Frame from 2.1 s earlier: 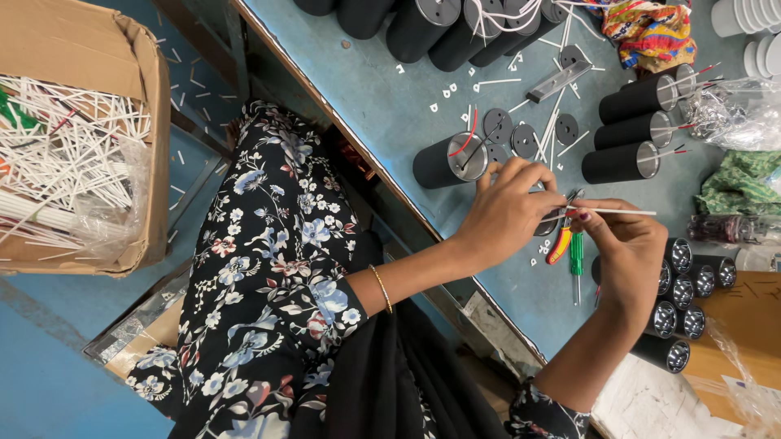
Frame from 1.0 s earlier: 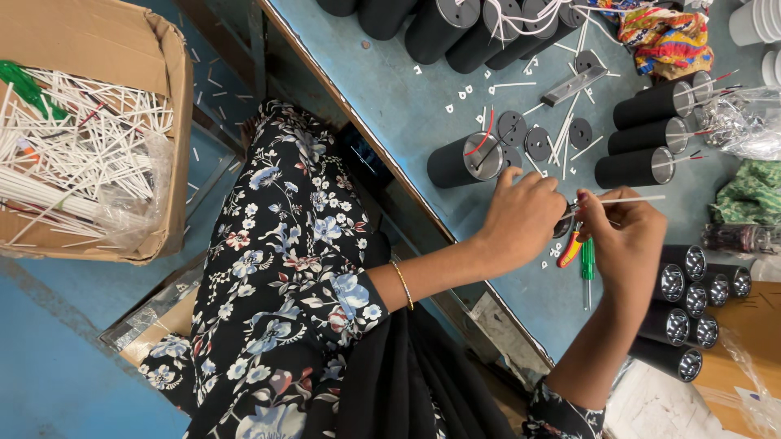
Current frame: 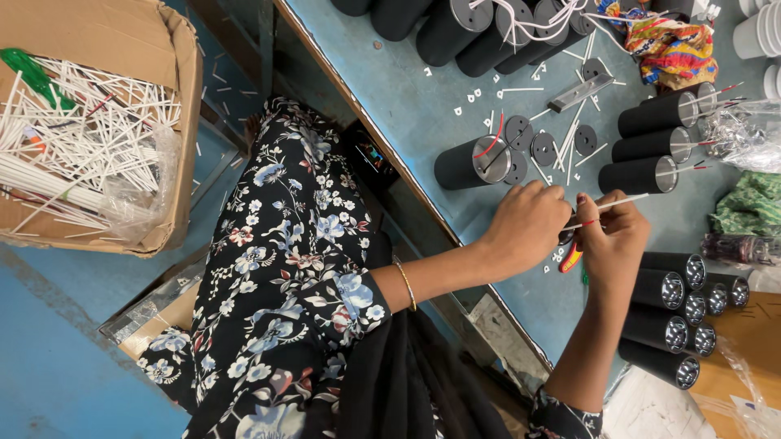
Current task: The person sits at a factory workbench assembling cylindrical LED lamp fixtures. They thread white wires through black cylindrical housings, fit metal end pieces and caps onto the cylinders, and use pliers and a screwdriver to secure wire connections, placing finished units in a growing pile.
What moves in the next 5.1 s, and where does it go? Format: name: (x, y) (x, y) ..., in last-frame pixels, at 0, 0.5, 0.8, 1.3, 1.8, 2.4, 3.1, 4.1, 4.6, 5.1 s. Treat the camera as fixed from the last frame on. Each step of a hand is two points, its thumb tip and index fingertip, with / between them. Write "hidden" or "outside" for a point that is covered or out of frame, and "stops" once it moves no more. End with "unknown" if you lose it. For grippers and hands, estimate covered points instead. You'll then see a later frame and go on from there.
black cylindrical lamp housing: (565, 224) (537, 219) (536, 219) (533, 217) (543, 218) (555, 219) stops
thin white wire sleeve: (613, 204) (619, 221) (612, 213) (607, 210) (608, 218) (602, 219) (592, 214) (587, 216) stops
left hand: (552, 223)/(553, 222) (565, 222)/(559, 219) (574, 221)/(561, 220) (556, 222)/(557, 219) (562, 215)/(559, 215) (568, 245)/(551, 219) (537, 254)/(542, 234) (539, 241)/(543, 216) stops
right hand: (581, 198)/(588, 218) (591, 221)/(587, 212) (578, 210)/(585, 222) (599, 209)/(603, 207) (591, 208)/(593, 226) (593, 223)/(594, 209) (582, 224)/(589, 211) (589, 219)/(588, 210) (568, 210)/(576, 202) (571, 198)/(580, 224)

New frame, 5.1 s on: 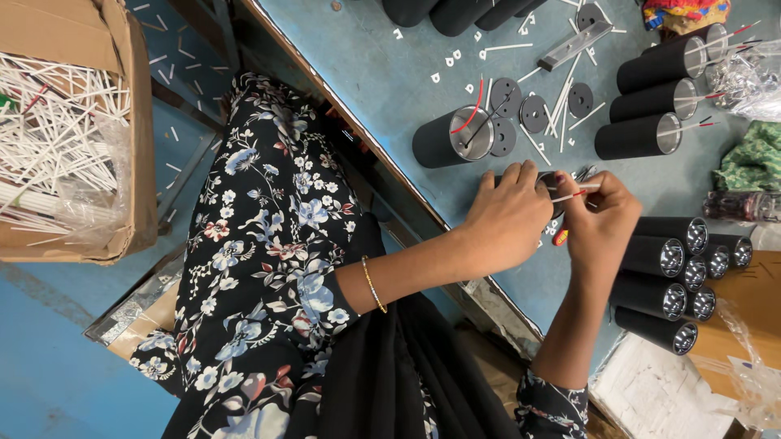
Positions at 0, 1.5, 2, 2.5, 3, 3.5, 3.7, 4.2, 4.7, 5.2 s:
black cylindrical lamp housing: (539, 195) (527, 194) (529, 192) (529, 191) (530, 188) (539, 189) (545, 189) (570, 196) (583, 200) (609, 199)
thin white wire sleeve: (576, 187) (567, 181) (560, 177) (564, 179) (571, 183) (570, 182) hidden hidden hidden hidden
left hand: (526, 225)/(530, 194) (511, 220)/(529, 166) (507, 220)/(524, 165) (505, 214)/(525, 163) (508, 214)/(529, 163) (514, 212)/(538, 162) (526, 217)/(557, 159) (590, 194)/(595, 183) (600, 200)/(594, 193) (596, 208)/(628, 166)
right hand: (560, 173)/(571, 201) (548, 189)/(546, 177) (555, 191)/(567, 163) (557, 168)/(568, 181) (560, 173)/(572, 198) (575, 192)/(576, 178) (566, 179)/(576, 192) (603, 202)/(607, 195) (621, 198)/(630, 200) (611, 219)/(661, 176)

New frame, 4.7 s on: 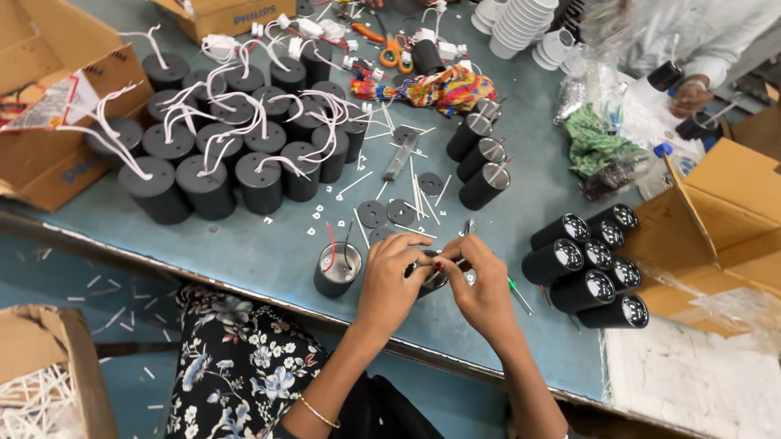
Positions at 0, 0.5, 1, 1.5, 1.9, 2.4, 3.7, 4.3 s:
black cylindrical lamp housing: (425, 273) (433, 266) (526, 215) (511, 185) (500, 182) stops
black cylindrical lamp housing: (337, 270) (337, 270) (337, 270) (337, 270) (337, 270) (337, 270) (337, 270) (392, 282)
thin white wire sleeve: hidden hidden hidden hidden hidden hidden (409, 196) (434, 227)
left hand: (432, 268)/(425, 265) (428, 277)/(430, 240) (410, 272)/(416, 261) (407, 305)/(409, 298) (406, 308)/(410, 302) (338, 288)/(278, 225) (380, 275)/(380, 251) (385, 278)/(386, 265)
right hand: (439, 261)/(445, 260) (446, 277)/(456, 233) (507, 209)/(544, 203) (489, 188)/(513, 168) (517, 202)/(532, 174) (408, 212)/(404, 205) (414, 221)/(403, 210) (419, 246)/(417, 240)

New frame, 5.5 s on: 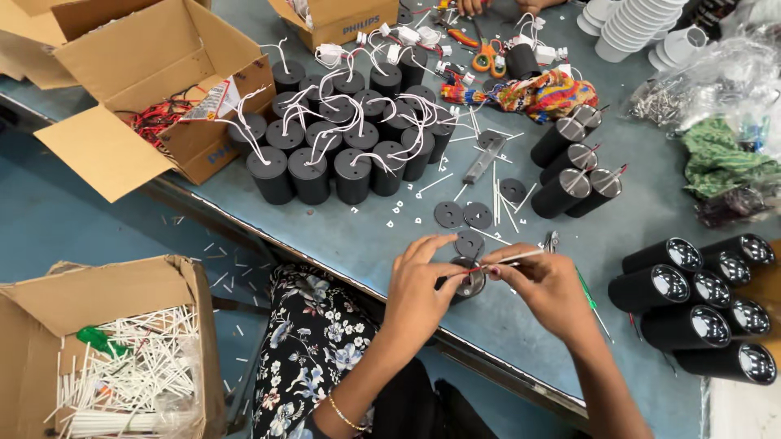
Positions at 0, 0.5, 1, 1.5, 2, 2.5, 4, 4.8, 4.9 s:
thin white wire sleeve: (512, 259) (492, 255) (499, 251) (490, 260) (490, 262) (479, 256) (471, 257) (461, 259) (458, 263)
left hand: (463, 279)/(465, 270) (463, 274)/(461, 263) (479, 273)/(474, 273) (468, 269)/(463, 265) (456, 260)/(454, 261) (480, 310)/(464, 271) (447, 267)/(446, 261) (443, 264)/(439, 260) (439, 263)/(439, 262)
right hand: (496, 271)/(490, 263) (474, 267)/(477, 261) (483, 268)/(481, 271) (479, 269)/(478, 261) (472, 256)/(488, 270) (480, 261)/(475, 254) (472, 258)/(466, 254) (453, 265)/(458, 262) (455, 268)/(452, 261)

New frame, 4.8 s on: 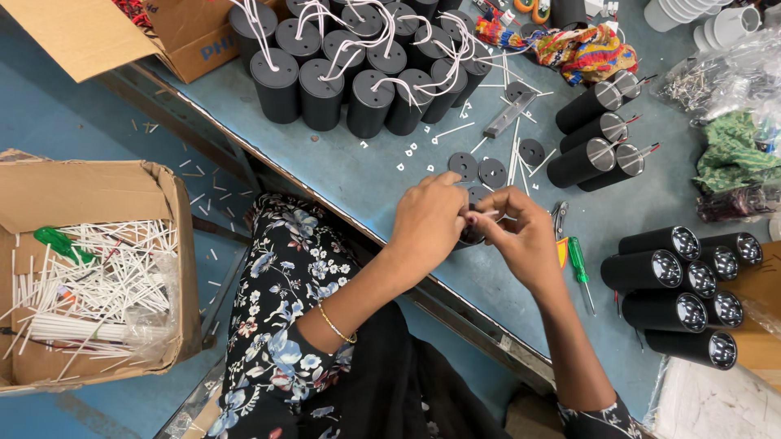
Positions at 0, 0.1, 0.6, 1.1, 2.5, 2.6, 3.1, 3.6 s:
left hand: (464, 215)/(461, 210) (460, 214)/(459, 213) (461, 218)/(461, 215) (475, 223)/(466, 215) (401, 245)/(398, 247) (394, 300)/(360, 318) (490, 424)/(499, 416) outside/(470, 433)
right hand: (474, 218)/(480, 216) (479, 221)/(476, 214) (472, 220)/(482, 220) (494, 217)/(491, 211) (555, 213)/(549, 204) (566, 218)/(556, 214) (554, 231)/(549, 228) (525, 151)/(526, 137)

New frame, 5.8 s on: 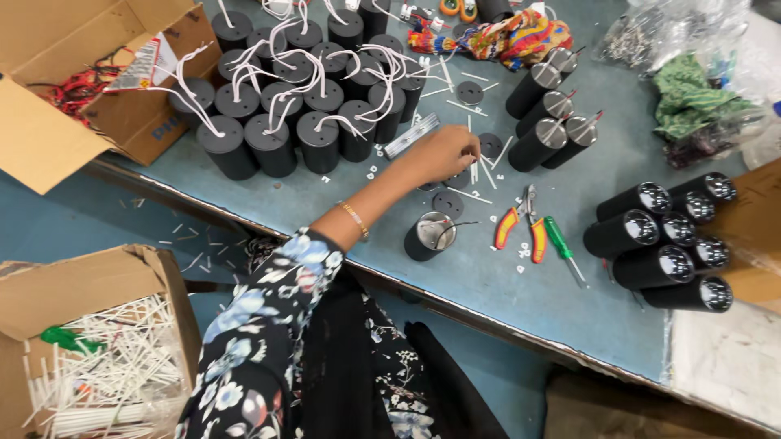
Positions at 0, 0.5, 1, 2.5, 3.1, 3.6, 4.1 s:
thin white wire sleeve: hidden hidden hidden (517, 240) (512, 215) (510, 216) (503, 214)
left hand: (474, 160)/(476, 155) (481, 160)/(477, 163) (482, 168)/(485, 168) (485, 245)/(476, 225) (447, 233)/(439, 225) (453, 236)/(447, 228) (449, 237)/(445, 231)

